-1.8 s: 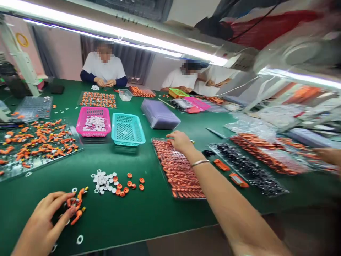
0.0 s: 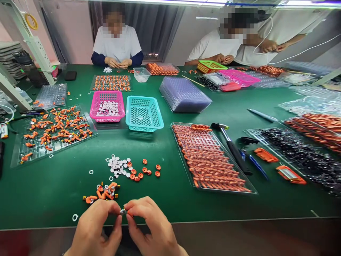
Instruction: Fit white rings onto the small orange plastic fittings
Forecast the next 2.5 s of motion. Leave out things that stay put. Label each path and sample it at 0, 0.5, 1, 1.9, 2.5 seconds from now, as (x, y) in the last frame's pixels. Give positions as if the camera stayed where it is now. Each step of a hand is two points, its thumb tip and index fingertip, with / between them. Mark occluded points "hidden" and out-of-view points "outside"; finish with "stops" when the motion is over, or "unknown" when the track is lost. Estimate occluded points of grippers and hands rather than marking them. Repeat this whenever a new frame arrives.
orange curved fitting with gold tab: (125, 213) (123, 213) (135, 212) (129, 214) (122, 216)
left hand: (116, 216)/(121, 216) (115, 218)/(120, 217) (118, 214)/(122, 214) (115, 208)/(120, 214) (114, 212)/(118, 222)
right hand: (132, 216)/(128, 217) (130, 216)/(122, 217) (126, 208)/(128, 216) (125, 205)/(125, 216) (121, 209)/(124, 219)

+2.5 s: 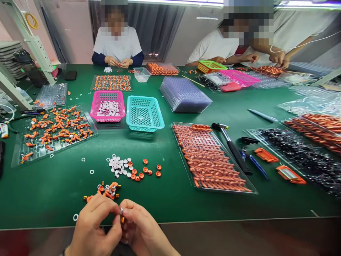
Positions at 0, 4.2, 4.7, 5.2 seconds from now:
orange curved fitting with gold tab: (123, 216) hidden hidden (145, 236)
small white ring: hidden (111, 218) (116, 211) (119, 221)
left hand: (115, 212)/(120, 222) (110, 218)/(113, 219) (115, 213)/(118, 212) (121, 224)/(123, 219)

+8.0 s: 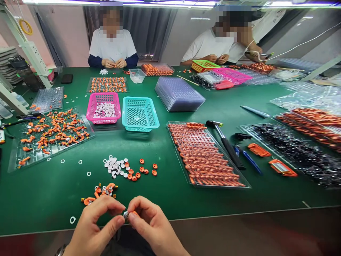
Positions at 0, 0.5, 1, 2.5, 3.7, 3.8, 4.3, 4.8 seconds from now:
orange curved fitting with gold tab: (132, 215) (155, 207) (148, 206) (141, 210) (141, 215) stops
small white ring: (125, 215) (148, 204) (138, 203) hidden hidden hidden hidden (129, 214)
round orange cap: hidden hidden (132, 198) hidden (131, 221) (130, 222) (129, 221) (126, 216)
left hand: (121, 214)/(124, 213) (130, 177)/(132, 178) (130, 198)/(132, 192) (126, 216)/(132, 212) (128, 220)/(134, 216) (125, 220)/(133, 217) (129, 223)/(135, 218) (125, 217)/(130, 213)
right hand: (128, 213)/(130, 217) (150, 202)/(150, 209) (138, 202)/(143, 207) (133, 210)/(136, 212) (132, 217)/(132, 220) (132, 218)/(131, 221) (131, 222)/(132, 224) (133, 217)/(133, 220)

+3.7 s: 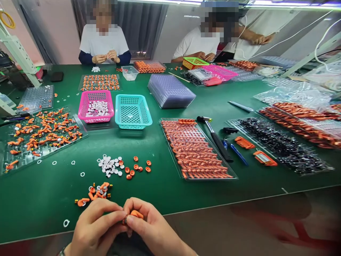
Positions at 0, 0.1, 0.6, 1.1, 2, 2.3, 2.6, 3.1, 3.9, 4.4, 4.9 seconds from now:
orange curved fitting with gold tab: (135, 215) (134, 215) (136, 217) (134, 216) (133, 216) (132, 217) (132, 217) (130, 215) (120, 213) stops
round orange cap: (125, 221) (124, 222) (123, 222) (120, 216) (119, 217) (120, 218) (119, 220) (121, 226) (115, 213) (116, 215) (117, 217)
left hand: (121, 221)/(127, 216) (119, 221)/(126, 217) (123, 224)/(128, 218) (119, 218)/(123, 214) (119, 219)/(121, 215) (119, 220)/(123, 215) (120, 222)/(122, 219) (118, 226)/(125, 220) (120, 217)/(119, 211) (120, 221)/(121, 212) (117, 222)/(120, 214)
right hand: (125, 218)/(126, 220) (125, 218)/(125, 221) (125, 222)/(126, 223) (127, 217)/(127, 220) (127, 214)/(126, 221) (128, 216)/(127, 224) (122, 218)/(126, 223) (121, 225)/(126, 226) (126, 216)/(119, 214) (126, 217)/(117, 216) (124, 219)/(120, 219)

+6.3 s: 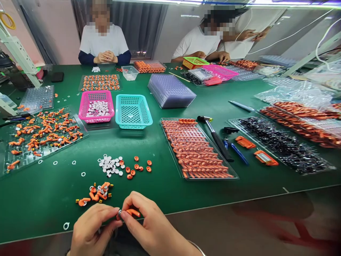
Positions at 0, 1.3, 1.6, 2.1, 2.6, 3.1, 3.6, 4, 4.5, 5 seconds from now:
orange curved fitting with gold tab: (131, 213) (119, 216) (119, 217) (119, 227) (123, 229) (124, 228) (125, 230) (124, 232) (124, 231) (122, 226)
round orange cap: (118, 215) (114, 215) (115, 216) (117, 228) (122, 223) (124, 221) (123, 224) (122, 225) (122, 224) (123, 221)
left hand: (118, 220)/(120, 215) (115, 218)/(116, 211) (115, 219)/(115, 214) (120, 229)/(123, 220) (120, 227)/(122, 215) (112, 222)/(120, 221) (111, 231)/(121, 226) (112, 232)/(121, 229) (108, 228)/(119, 228) (115, 227)/(120, 215)
right hand: (124, 213)/(127, 220) (120, 218)/(120, 212) (118, 218)/(118, 214) (120, 227)/(120, 224) (126, 233)/(125, 214) (125, 225)/(121, 216) (126, 228)/(123, 221) (125, 231)/(122, 224) (125, 228)/(122, 221) (122, 236)/(126, 221)

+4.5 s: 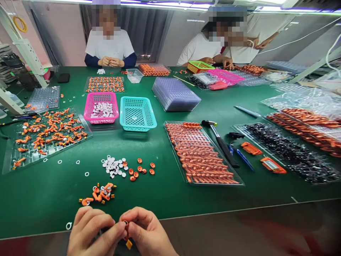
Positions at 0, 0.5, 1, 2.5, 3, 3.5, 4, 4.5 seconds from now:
orange curved fitting with gold tab: (127, 232) (126, 227) hidden (126, 221) (126, 219) (127, 222) (127, 222) (128, 228)
round orange cap: (126, 225) (127, 221) hidden (129, 208) (130, 212) (127, 214) (126, 214) (124, 220)
left hand: (112, 228)/(123, 228) (118, 227)/(124, 215) (120, 231)/(131, 232) (123, 217)/(119, 217) (126, 222)/(122, 224) (130, 223)/(124, 225) (129, 219)/(121, 221) (120, 223)/(128, 219)
right hand: (129, 229)/(126, 222) (126, 237)/(129, 221) (123, 242)/(128, 238) (124, 231)/(127, 213) (122, 242)/(129, 216) (121, 241)/(129, 221) (122, 232)/(129, 222) (129, 229)/(126, 225)

